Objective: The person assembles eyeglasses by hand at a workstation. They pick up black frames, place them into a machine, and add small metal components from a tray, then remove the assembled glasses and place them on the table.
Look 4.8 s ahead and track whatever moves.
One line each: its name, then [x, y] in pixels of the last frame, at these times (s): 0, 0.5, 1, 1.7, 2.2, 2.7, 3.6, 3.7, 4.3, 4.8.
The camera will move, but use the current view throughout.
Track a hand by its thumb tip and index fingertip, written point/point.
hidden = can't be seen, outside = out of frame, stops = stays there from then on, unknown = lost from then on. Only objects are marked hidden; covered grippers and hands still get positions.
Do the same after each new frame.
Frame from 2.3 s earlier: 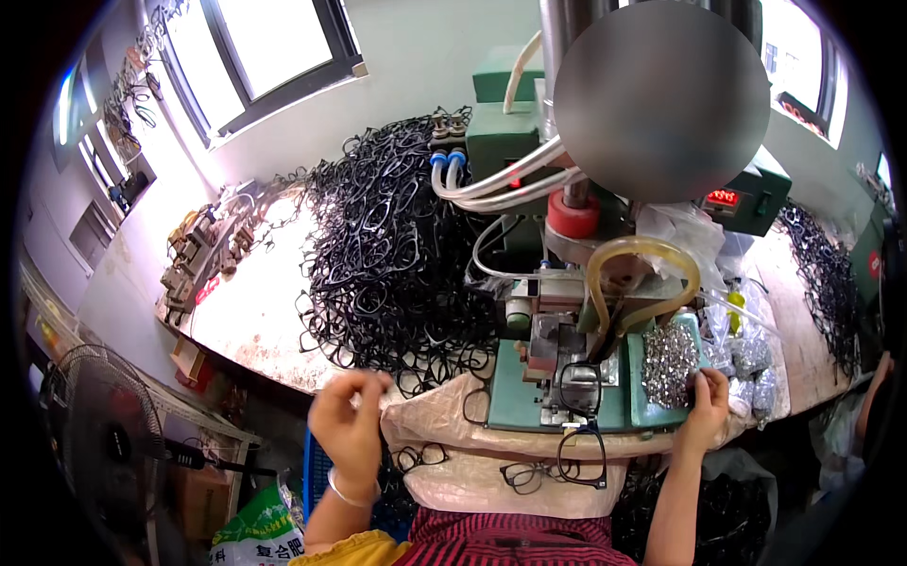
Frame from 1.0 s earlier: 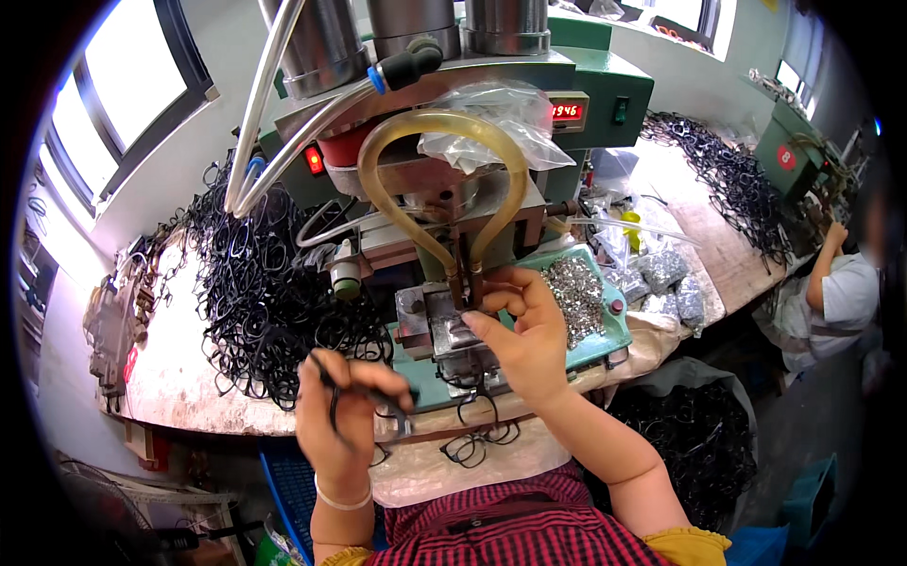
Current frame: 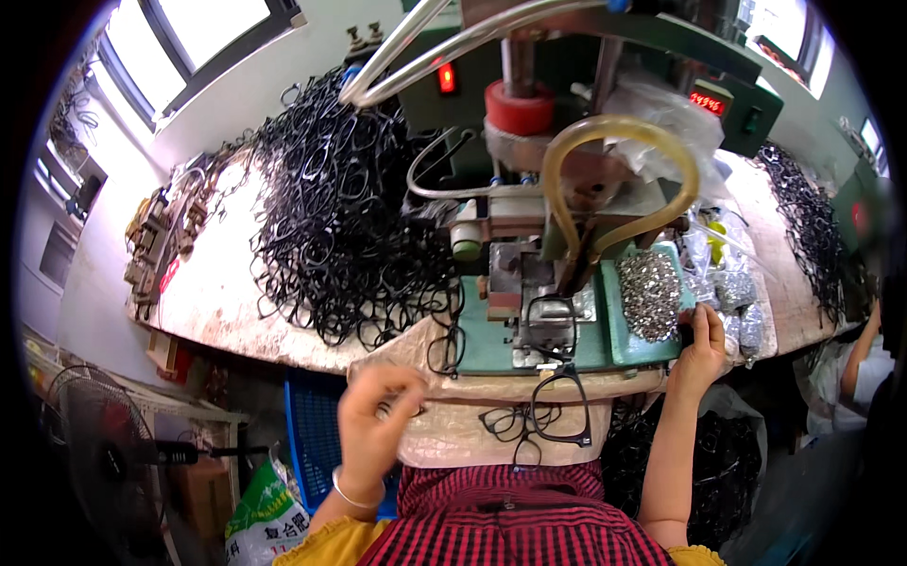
black eyeglass frame: hidden hidden [437, 327] [545, 361] [549, 367] [533, 421] stops
black eyeglass frame: hidden hidden hidden hidden hidden hidden [417, 302] [414, 301] [446, 344] [450, 237]
left hand: [422, 393]/[419, 387] [412, 311]/[410, 310] [444, 307]/[428, 310] [536, 391]/[553, 379] [528, 391]/[553, 372] [391, 247]/[396, 236] [408, 301]/[410, 294] [406, 301]/[410, 295] [483, 357]/[466, 328] [494, 269]/[492, 251]
right hand: [702, 311]/[698, 304] [672, 324]/[677, 313] [586, 281]/[596, 259] [617, 301]/[621, 276] [639, 278]/[642, 272] [644, 263]/[643, 256] [573, 287]/[601, 248] [572, 288]/[600, 246] [628, 287]/[635, 273] [643, 289]/[645, 283]

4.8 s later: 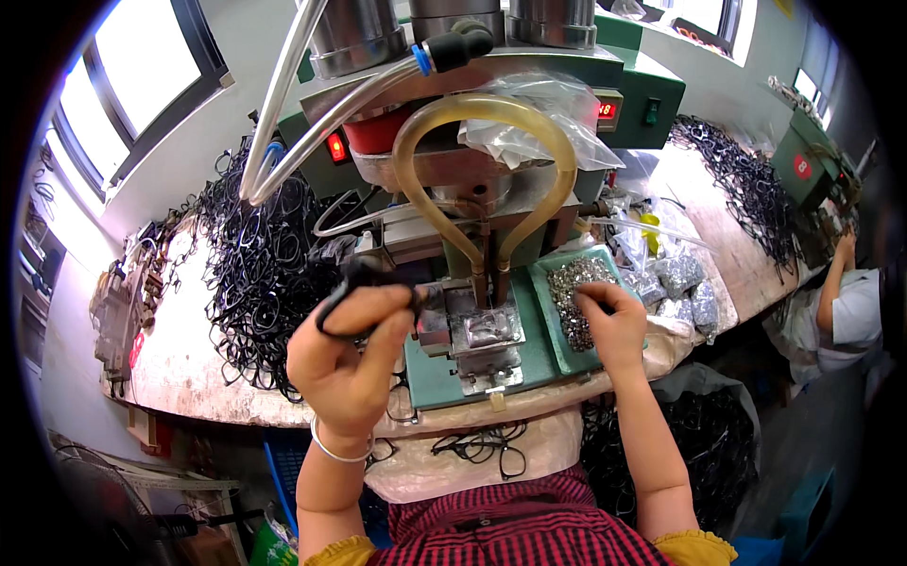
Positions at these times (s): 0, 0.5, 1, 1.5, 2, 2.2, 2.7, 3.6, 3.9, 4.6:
black eyeglass frame: [363, 294] [321, 304] [463, 393] [494, 393] hidden hidden hidden hidden hidden hidden
black eyeglass frame: hidden hidden hidden hidden hidden hidden hidden [324, 287] [487, 398] [486, 455]
left hand: [407, 316]/[402, 301] [363, 314]/[351, 300] [468, 398]/[465, 387] [494, 404]/[501, 391] [317, 382]/[316, 372] [390, 368]/[396, 351] [320, 360]/[321, 345] [346, 299]/[342, 283] [474, 412]/[489, 394] [280, 399]/[277, 393]
right hand: [578, 299]/[579, 292] [486, 318]/[512, 286] [504, 348]/[502, 329] [638, 267]/[639, 268] [595, 289]/[597, 277] [548, 281]/[549, 268] [538, 333]/[543, 318] [489, 320]/[511, 277] [557, 314]/[565, 271] [602, 284]/[601, 279]

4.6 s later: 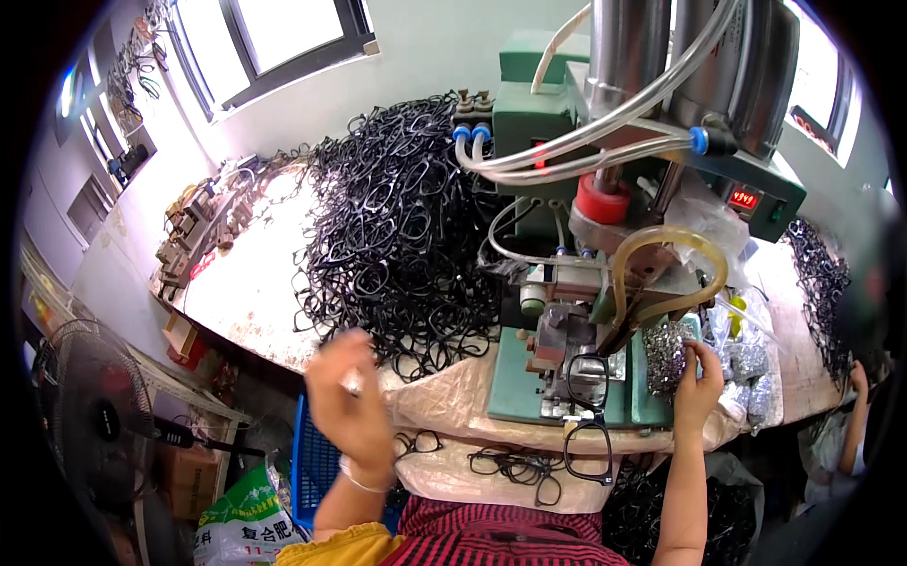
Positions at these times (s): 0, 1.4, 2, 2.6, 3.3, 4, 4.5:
black eyeglass frame: hidden [422, 347] [452, 311] [456, 304] [463, 316] [551, 450] [569, 413]
left hand: [384, 362]/[388, 356] [439, 313]/[468, 323] [499, 286]/[511, 284] [491, 293]/[499, 279] [503, 291]/[512, 290] [582, 386]/[595, 403] [593, 391]/[612, 420]
right hand: [690, 352]/[690, 346] [610, 347]/[644, 305] [597, 344]/[621, 315] [653, 350]/[656, 345] [604, 349]/[632, 307] [620, 361]/[638, 317] [670, 373]/[679, 363]

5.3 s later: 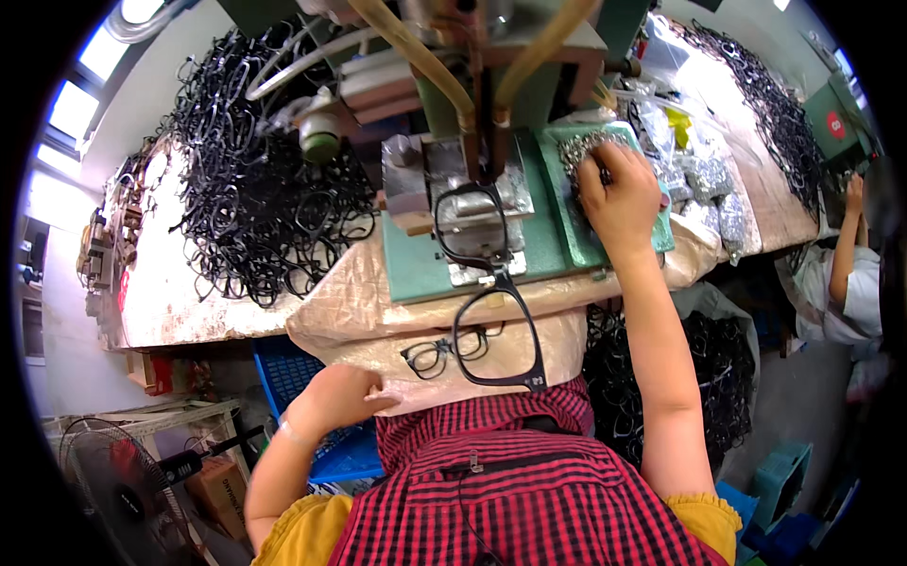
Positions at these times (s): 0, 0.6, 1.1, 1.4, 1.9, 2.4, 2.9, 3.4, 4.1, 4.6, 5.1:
black eyeglass frame: hidden hidden [255, 197] [151, 293] [255, 214] [493, 294] [486, 389] stops
left hand: [394, 404]/[373, 393] [334, 215]/[321, 202] [275, 214]/[277, 237] [214, 270]/[232, 228] [321, 241]/[328, 233] [490, 298]/[500, 273] [476, 343]/[481, 311] [461, 369]/[455, 354] [306, 297]/[336, 321] [511, 225]/[512, 205] [214, 121]/[213, 116]
right hand: [591, 161]/[599, 167] [561, 191]/[562, 172] [473, 175]/[510, 105] [480, 177]/[513, 102] [499, 184]/[498, 115] [609, 189]/[612, 172] [604, 173]/[603, 164] [585, 177]/[585, 163] [502, 175]/[526, 125] [548, 175]/[537, 136] [612, 175]/[608, 164]

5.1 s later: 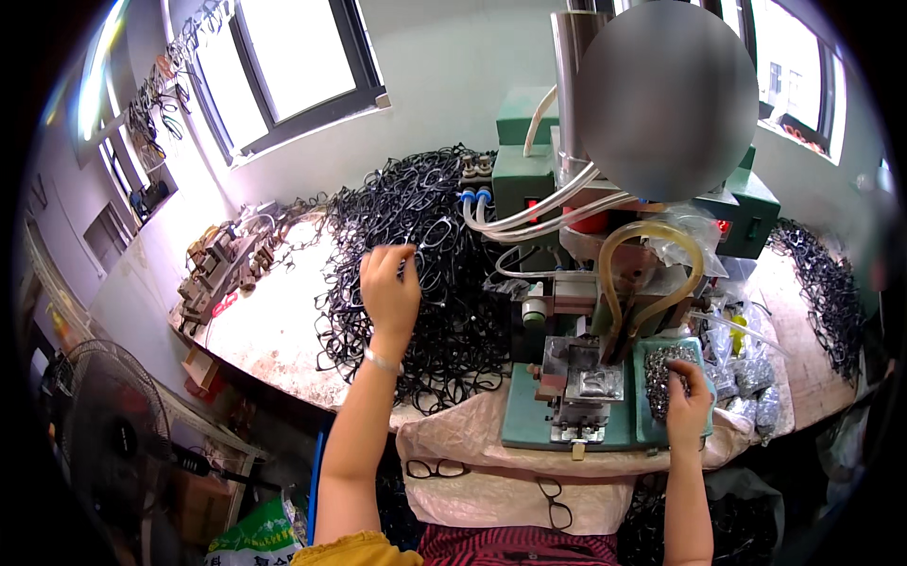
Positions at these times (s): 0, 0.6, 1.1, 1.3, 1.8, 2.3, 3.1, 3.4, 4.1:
black eyeglass frame: [428, 248] [552, 456] [586, 438] [587, 434] [587, 434] [587, 434] hidden hidden hidden
black eyeglass frame: hidden hidden hidden hidden hidden [416, 316] [512, 425] [571, 437] [545, 492]
left hand: [415, 257]/[415, 253] [550, 421]/[557, 437] [604, 416]/[613, 440] [564, 455]/[577, 463] [455, 295]/[452, 293] [428, 312]/[436, 307] [564, 422]/[572, 411] [585, 449]/[599, 438] [419, 275]/[417, 262]
right hand: [676, 378]/[675, 369] [668, 400]/[678, 394] [650, 381]/[651, 371] [683, 376]/[682, 365] [659, 370]/[661, 360] [664, 421]/[667, 411] [622, 393]/[630, 365] [663, 382]/[669, 371] [684, 365]/[679, 363]

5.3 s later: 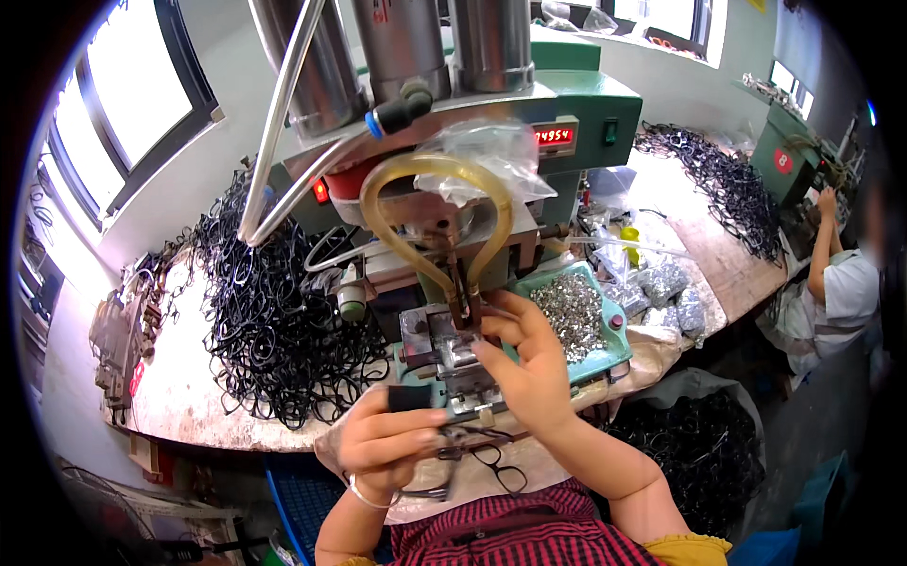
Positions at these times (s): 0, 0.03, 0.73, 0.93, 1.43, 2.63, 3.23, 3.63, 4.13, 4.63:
black eyeglass frame: [425, 450] [441, 444] [450, 481] stops
black eyeglass frame: hidden hidden hidden hidden [290, 313] [480, 410] stops
black eyeglass frame: hidden hidden hidden hidden hidden hidden hidden hidden [330, 395] [374, 403]
left hand: [436, 443]/[432, 435] [447, 440]/[449, 432] [403, 421]/[400, 410] [238, 309]/[230, 301] [295, 330]/[286, 338] [481, 421]/[491, 404] [349, 434]/[345, 427] [313, 364]/[312, 355] [339, 398]/[331, 396] [354, 382]/[368, 386]
right hand: [474, 347]/[485, 300] [481, 347]/[489, 303] [576, 301]/[577, 295] [575, 305]/[578, 298] [620, 347]/[621, 337] [558, 329]/[559, 311] [608, 313]/[605, 306] [555, 309]/[556, 302] [545, 350]/[551, 339] [477, 334]/[494, 299]

